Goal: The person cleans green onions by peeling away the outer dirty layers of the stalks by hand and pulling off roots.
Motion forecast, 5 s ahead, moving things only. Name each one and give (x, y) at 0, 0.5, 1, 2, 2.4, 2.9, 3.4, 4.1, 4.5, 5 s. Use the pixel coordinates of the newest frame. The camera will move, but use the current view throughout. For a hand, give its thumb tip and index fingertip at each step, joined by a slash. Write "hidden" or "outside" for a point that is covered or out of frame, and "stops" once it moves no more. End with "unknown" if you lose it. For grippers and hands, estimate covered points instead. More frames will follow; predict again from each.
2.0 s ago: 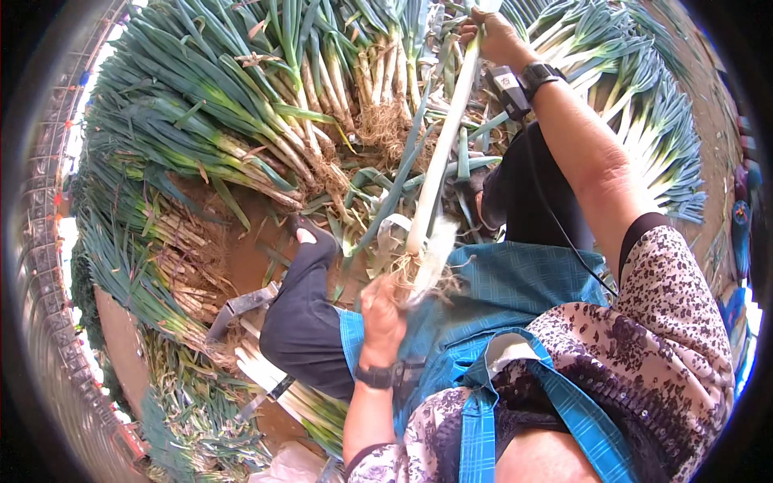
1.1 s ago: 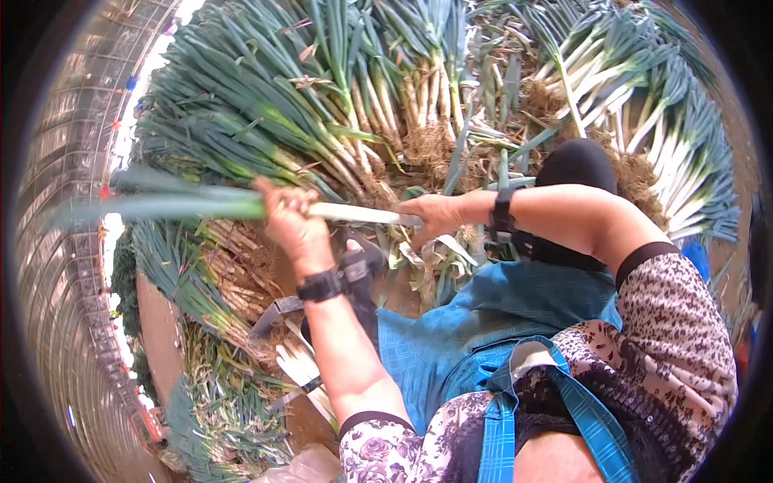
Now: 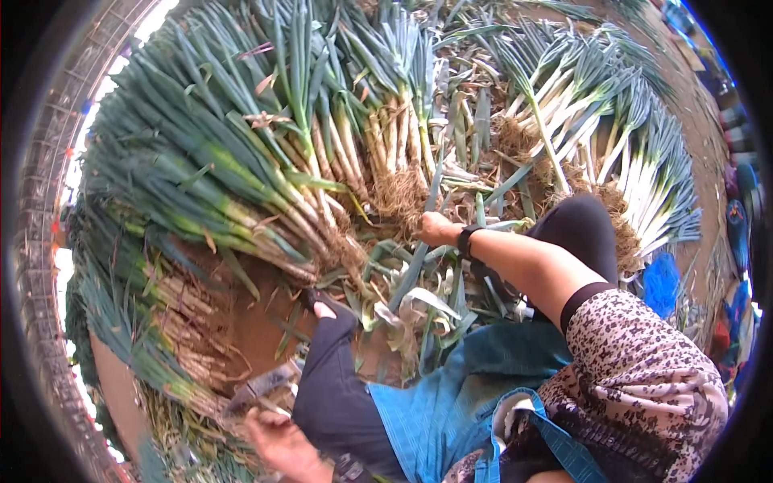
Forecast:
long green onion with roots: (403, 106) (397, 113) (411, 160) (401, 240) (357, 276) (444, 181) (435, 200) (448, 220) (440, 222) (435, 224)
left hand: (251, 418)/(258, 409) (383, 324)/(388, 323) (407, 253)/(397, 251) (385, 223)/(393, 225) (356, 248)/(358, 241) (421, 272)/(430, 275) (430, 225)/(419, 205) (460, 245)/(454, 227) (444, 243)/(449, 233) (452, 260)/(437, 258)
right hand: (424, 235)/(432, 229) (394, 180)/(405, 181) (429, 277)/(441, 278) (398, 231)/(402, 237) (445, 321)/(440, 315) (431, 135)/(422, 147) (424, 166)/(405, 182) (419, 176)/(403, 188) (416, 186)/(400, 189) (410, 190)/(402, 190)

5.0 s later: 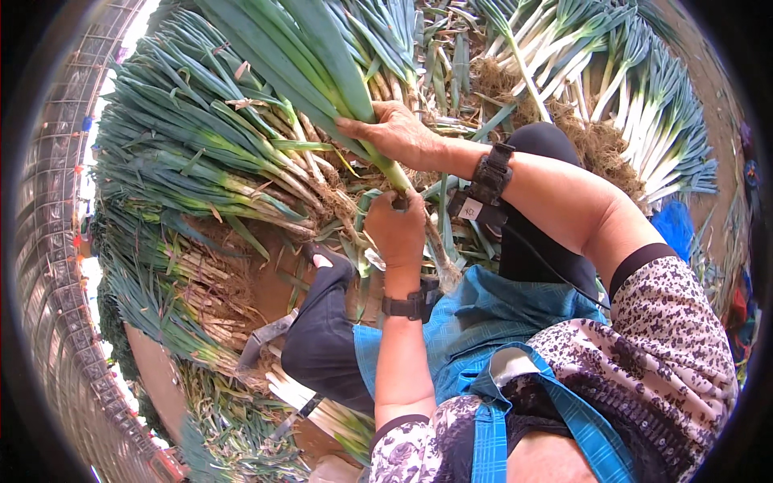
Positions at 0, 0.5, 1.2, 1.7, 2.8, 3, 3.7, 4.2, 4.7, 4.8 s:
long green onion with roots: (377, 155) (390, 139) (400, 145) (398, 145) (399, 161) (361, 179) (300, 261) (291, 273) (270, 288) (268, 299)
left hand: (410, 193)/(397, 193) (394, 241)/(399, 247) (407, 179)/(406, 182) (381, 190)/(392, 188) (399, 189)/(398, 182) (370, 179)/(362, 173) (251, 265)/(282, 222) (247, 286)/(275, 229) (223, 309)/(234, 265) (220, 323)/(230, 280)
right hand: (338, 124)/(341, 128) (360, 80)/(351, 96) (370, 76)/(352, 106) (370, 65)/(353, 103) (361, 79)/(351, 131) (329, 139)/(331, 155) (366, 248)/(363, 242) (348, 234)/(354, 219) (368, 236)/(364, 219) (366, 246)/(362, 219)

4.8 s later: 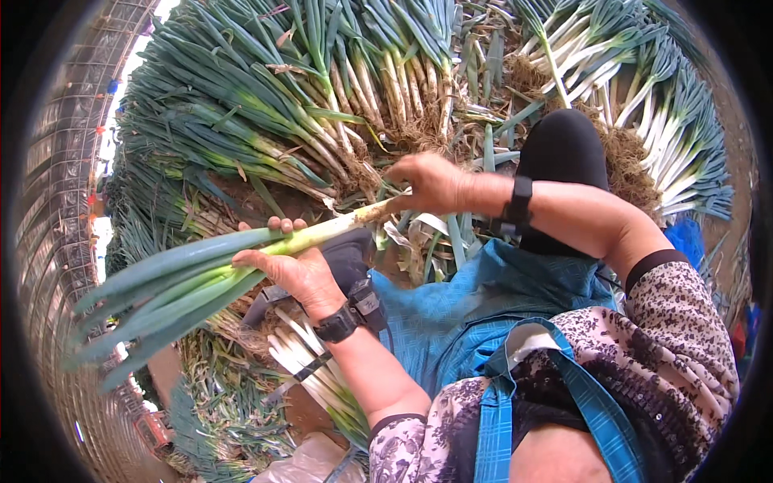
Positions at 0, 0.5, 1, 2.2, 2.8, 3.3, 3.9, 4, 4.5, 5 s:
long green onion with roots: (286, 246) (300, 253) (249, 340) (385, 282) (347, 269) (245, 288) (247, 339) (248, 342) (261, 329) (253, 350)
left hand: (234, 262)/(251, 224) (245, 272)/(260, 229) (196, 397)/(205, 340) (214, 322)/(247, 297) (181, 340)/(189, 302) (205, 304)/(210, 288) (223, 346)/(244, 334) (224, 349)/(245, 339) (237, 333)/(258, 328) (213, 366)/(234, 361)
right hand: (391, 208)/(389, 183) (394, 216)/(395, 208) (483, 136)/(482, 134) (400, 246)/(406, 239) (417, 183)/(414, 182) (457, 170)/(459, 153) (349, 277)/(339, 266) (349, 284)/(341, 275) (363, 239)/(368, 230) (406, 205)/(404, 192)

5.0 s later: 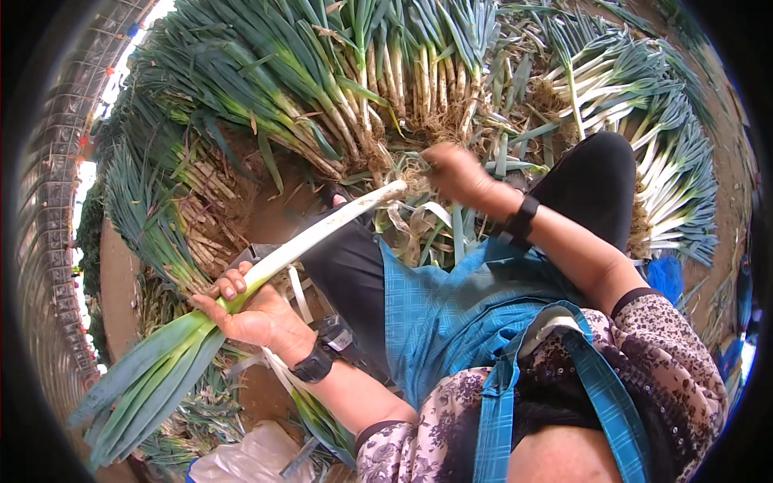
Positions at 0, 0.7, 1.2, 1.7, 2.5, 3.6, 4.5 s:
long green onion with roots: (245, 286) (252, 311) (243, 337) (253, 340) (261, 341) (269, 328) (278, 237)
left hand: (191, 298)/(218, 296) (202, 309)/(232, 314) (182, 349)/(206, 346) (199, 355)/(212, 320) (203, 356)/(217, 326) (206, 339)/(230, 323) (256, 241)/(265, 230)
right hand: (432, 176)/(432, 163) (385, 179)/(389, 180) (467, 166)/(469, 156) (383, 254)/(375, 240) (385, 265)/(378, 251) (452, 175)/(449, 180) (435, 230)/(440, 222)

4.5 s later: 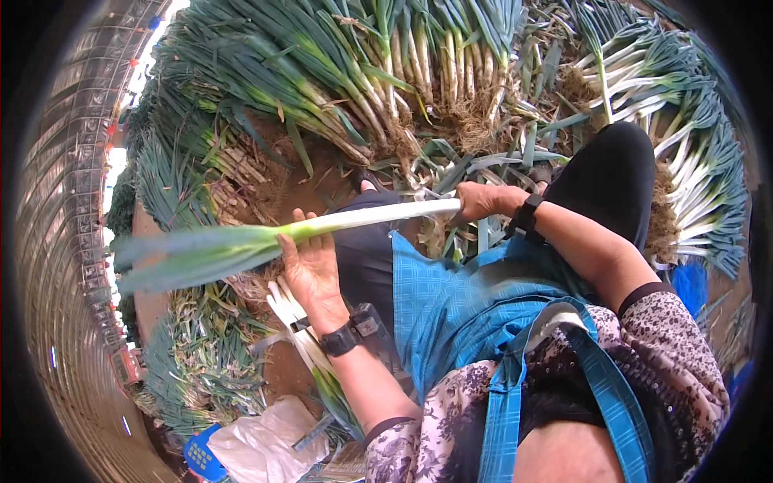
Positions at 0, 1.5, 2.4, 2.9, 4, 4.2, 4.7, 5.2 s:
thick green onion with roots: (504, 60) (493, 54) (460, 103) (454, 136) (460, 148) (458, 154) (464, 158) (468, 129)
left hand: (277, 236)/(286, 224) (453, 187)/(457, 193) (452, 116)/(467, 119) (449, 135)/(466, 140) (446, 142)/(454, 138) (446, 137)/(469, 139) (452, 139)/(467, 139) (461, 130)/(471, 131)
right hand: (453, 222)/(460, 214) (490, 122)/(500, 127) (526, 228)/(535, 226) (667, 230)/(674, 240) (632, 179)/(640, 170) (641, 218)/(649, 203) (635, 382)/(638, 374) (463, 126)/(489, 135)

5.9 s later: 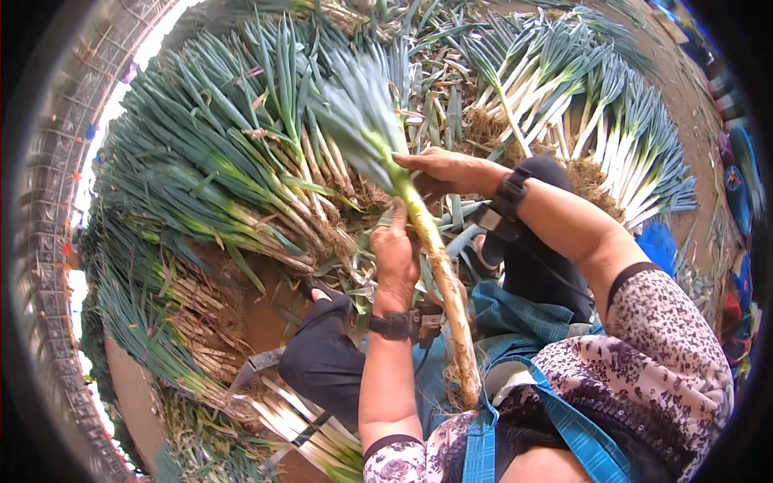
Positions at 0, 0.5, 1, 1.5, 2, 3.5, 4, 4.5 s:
thick green onion with roots: (407, 191) (407, 148) (396, 163) (400, 161) (392, 170) (398, 176) (412, 162) (422, 143)
left hand: (395, 207)/(411, 208) (375, 222)/(364, 211) (408, 170)/(395, 167) (424, 260)/(413, 255) (403, 197)/(386, 188) (424, 242)/(421, 234) (434, 222)/(416, 218) (435, 270)/(436, 266)
right hand: (399, 166)/(410, 182) (392, 103)/(375, 119) (378, 139)/(370, 146) (380, 121)/(372, 133) (375, 153)/(368, 154) (371, 168)/(390, 146) (375, 135)/(388, 120) (386, 112)/(396, 113)

